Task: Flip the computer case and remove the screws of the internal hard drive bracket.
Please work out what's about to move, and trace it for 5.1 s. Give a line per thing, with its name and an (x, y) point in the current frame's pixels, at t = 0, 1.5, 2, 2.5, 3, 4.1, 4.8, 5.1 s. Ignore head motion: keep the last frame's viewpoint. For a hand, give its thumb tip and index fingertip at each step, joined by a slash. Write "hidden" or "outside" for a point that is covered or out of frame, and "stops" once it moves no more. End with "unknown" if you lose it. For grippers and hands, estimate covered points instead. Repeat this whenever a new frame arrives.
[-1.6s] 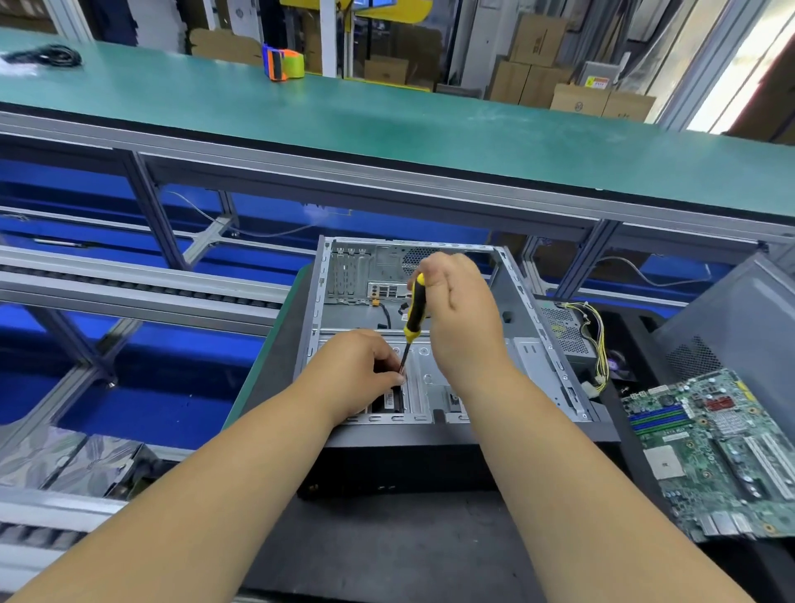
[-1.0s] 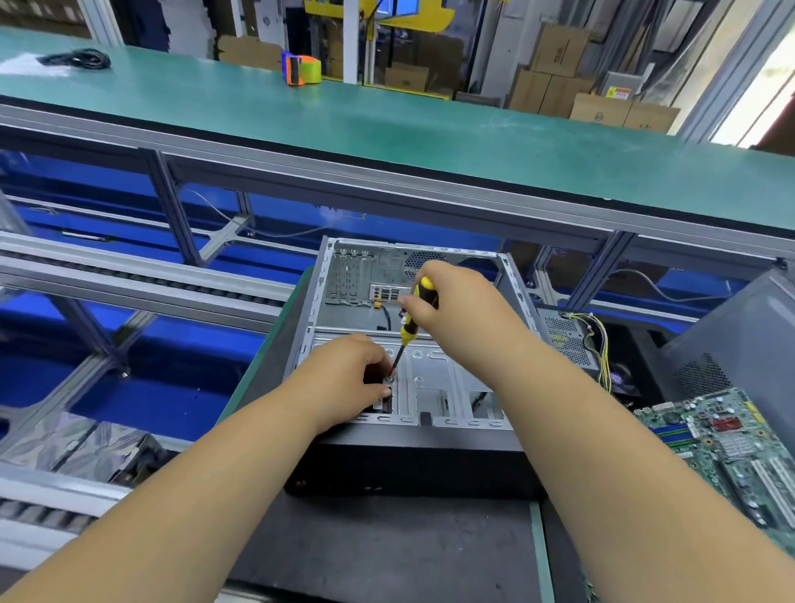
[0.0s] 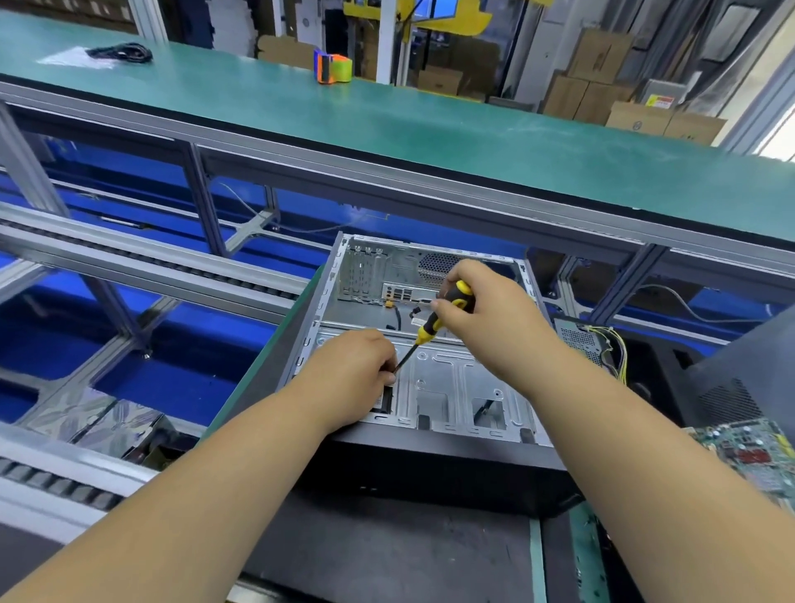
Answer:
yellow and black screwdriver: (431, 327) (775, 487) (693, 496) (690, 481) (688, 412) (460, 335) (562, 372) (524, 340)
open computer case: (435, 367) (435, 367) (435, 367) (435, 367) (435, 367) (425, 371) (459, 375) (461, 378)
left hand: (397, 367)/(394, 365) (700, 495)/(720, 497) (668, 521)/(688, 499) (690, 531)/(708, 502) (595, 438)/(614, 413) (329, 374)/(302, 318) (351, 376)/(339, 313) (359, 368)/(336, 316)
right hand: (432, 298)/(443, 298) (692, 487)/(712, 495) (659, 518)/(674, 519) (663, 500)/(661, 496) (693, 439)/(707, 415) (490, 333)/(478, 336) (593, 370)/(582, 377) (539, 327)/(544, 335)

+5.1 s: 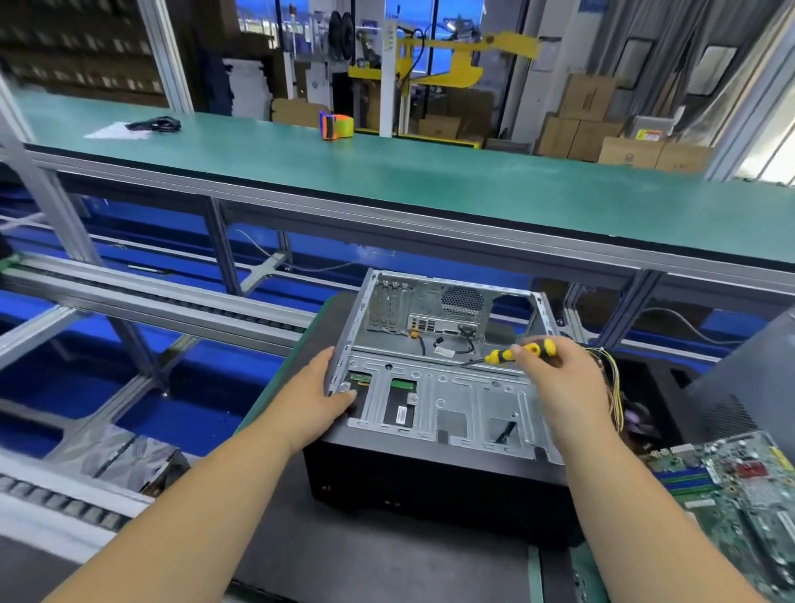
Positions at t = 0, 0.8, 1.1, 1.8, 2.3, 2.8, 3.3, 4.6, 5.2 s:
yellow and black screwdriver: (501, 356) (374, 322) (373, 321) (366, 317) (349, 310) (348, 312) (352, 311) (346, 308) (353, 309)
left hand: (356, 388)/(335, 342) (347, 369)/(355, 344) (348, 371)/(356, 350) (348, 369)/(354, 354) (354, 317)/(366, 313) (366, 327)/(364, 320) (366, 327)/(356, 323) (356, 352)/(349, 353) (358, 357)/(353, 350)
right hand: (513, 343)/(518, 350) (381, 308)/(387, 303) (380, 307)/(383, 300) (371, 304)/(368, 286) (347, 265)/(342, 283) (352, 271)/(355, 285) (356, 269)/(338, 274) (350, 265)/(336, 272) (364, 263)/(351, 273)

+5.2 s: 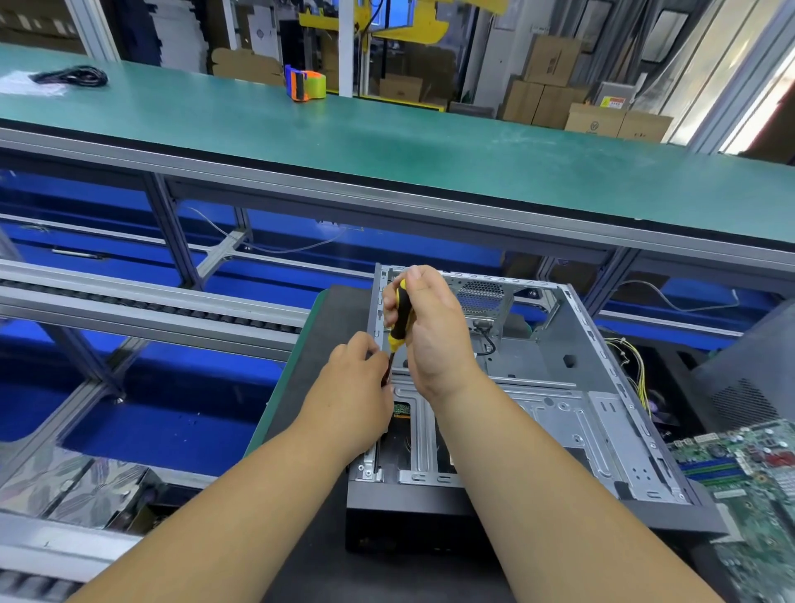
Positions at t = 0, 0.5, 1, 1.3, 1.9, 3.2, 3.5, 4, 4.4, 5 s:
right hand: (407, 273)/(393, 288) (403, 273)/(376, 295) (394, 282)/(381, 289) (402, 276)/(362, 297) (405, 282)/(385, 294) (398, 281)/(382, 295) (401, 281)/(379, 294) (396, 280)/(380, 296) (408, 278)/(386, 294) (410, 281)/(377, 297)

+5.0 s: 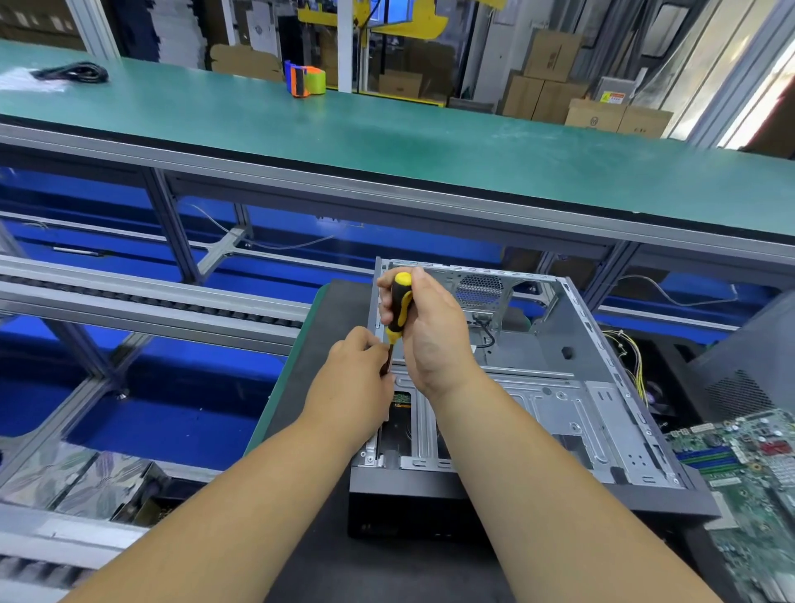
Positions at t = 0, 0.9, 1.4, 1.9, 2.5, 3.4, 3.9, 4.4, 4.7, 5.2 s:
left hand: (390, 368)/(381, 365) (390, 368)/(382, 369) (388, 366)/(380, 368) (389, 368)/(385, 361) (389, 366)/(380, 363) (393, 367)/(385, 361) (390, 369)/(380, 368) (392, 368)/(383, 362) (391, 369)/(383, 362) (408, 392)/(387, 362)
right hand: (411, 272)/(378, 287) (405, 268)/(389, 273) (408, 261)/(383, 286) (415, 273)/(389, 287) (414, 261)/(379, 287) (416, 270)/(393, 274) (405, 269)/(400, 291) (411, 267)/(378, 285) (424, 259)/(392, 290) (435, 270)/(394, 291)

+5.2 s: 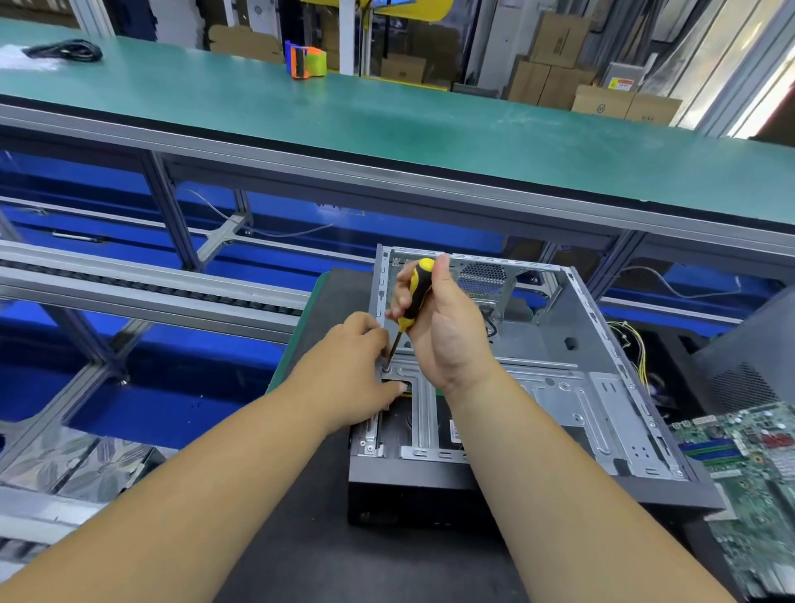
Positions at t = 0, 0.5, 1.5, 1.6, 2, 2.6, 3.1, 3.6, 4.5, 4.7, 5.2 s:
yellow and black screwdriver: (407, 317) (423, 309) (489, 311) (516, 308) (603, 333) (701, 343) (718, 434) (702, 465) (616, 335) (522, 330) (414, 344)
left hand: (408, 382)/(388, 350) (397, 366)/(391, 352) (396, 344)/(387, 338) (408, 330)/(406, 347) (555, 333)/(556, 331) (575, 342)/(597, 347) (639, 387)/(661, 391) (695, 432)/(722, 436) (452, 385)/(460, 376) (412, 404)/(402, 373) (400, 412)/(390, 380)
right hand: (439, 256)/(396, 278) (426, 260)/(420, 268) (495, 261)/(497, 269) (513, 261)/(523, 265) (549, 348)/(557, 332) (644, 338)/(651, 333) (700, 452)/(700, 455) (684, 486)/(693, 487) (614, 287)/(595, 318) (530, 269)/(512, 307) (421, 287)/(406, 323)

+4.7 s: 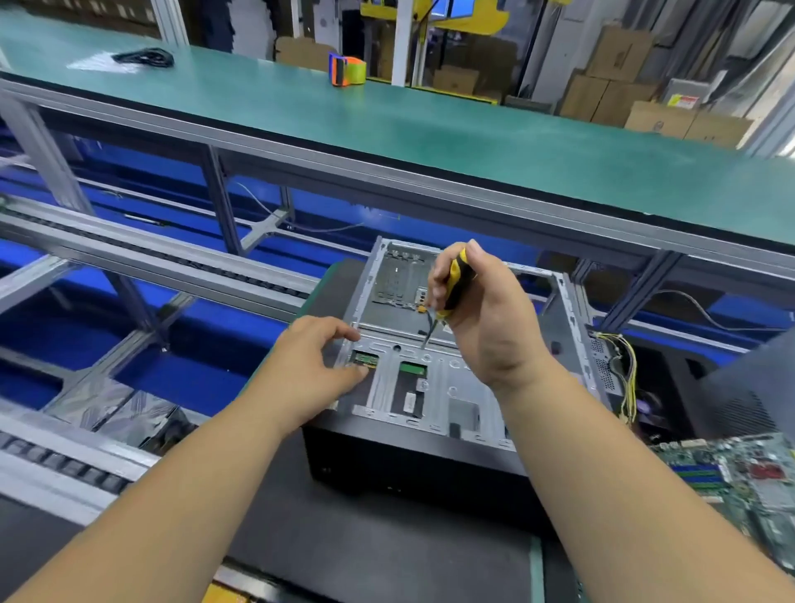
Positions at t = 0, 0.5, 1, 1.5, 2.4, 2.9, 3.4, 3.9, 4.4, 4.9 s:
yellow and black screwdriver: (447, 302) (360, 308) (356, 312) (346, 309) (344, 302) (346, 303) (356, 307) (363, 298) (360, 308) (354, 302)
left hand: (366, 367)/(360, 340) (359, 376)/(355, 349) (357, 379)/(353, 352) (354, 345)/(361, 332) (366, 319)/(354, 310) (362, 310)/(368, 305) (370, 323)/(372, 310) (370, 318)/(381, 308) (370, 330)/(372, 307) (367, 321)/(364, 307)
right hand: (459, 249)/(439, 281) (372, 260)/(355, 290) (366, 270)/(353, 301) (340, 256)/(328, 288) (322, 241)/(316, 266) (342, 273)/(352, 279) (326, 269)/(364, 280) (347, 281)/(362, 286) (340, 283)/(367, 284) (348, 286)/(357, 286)

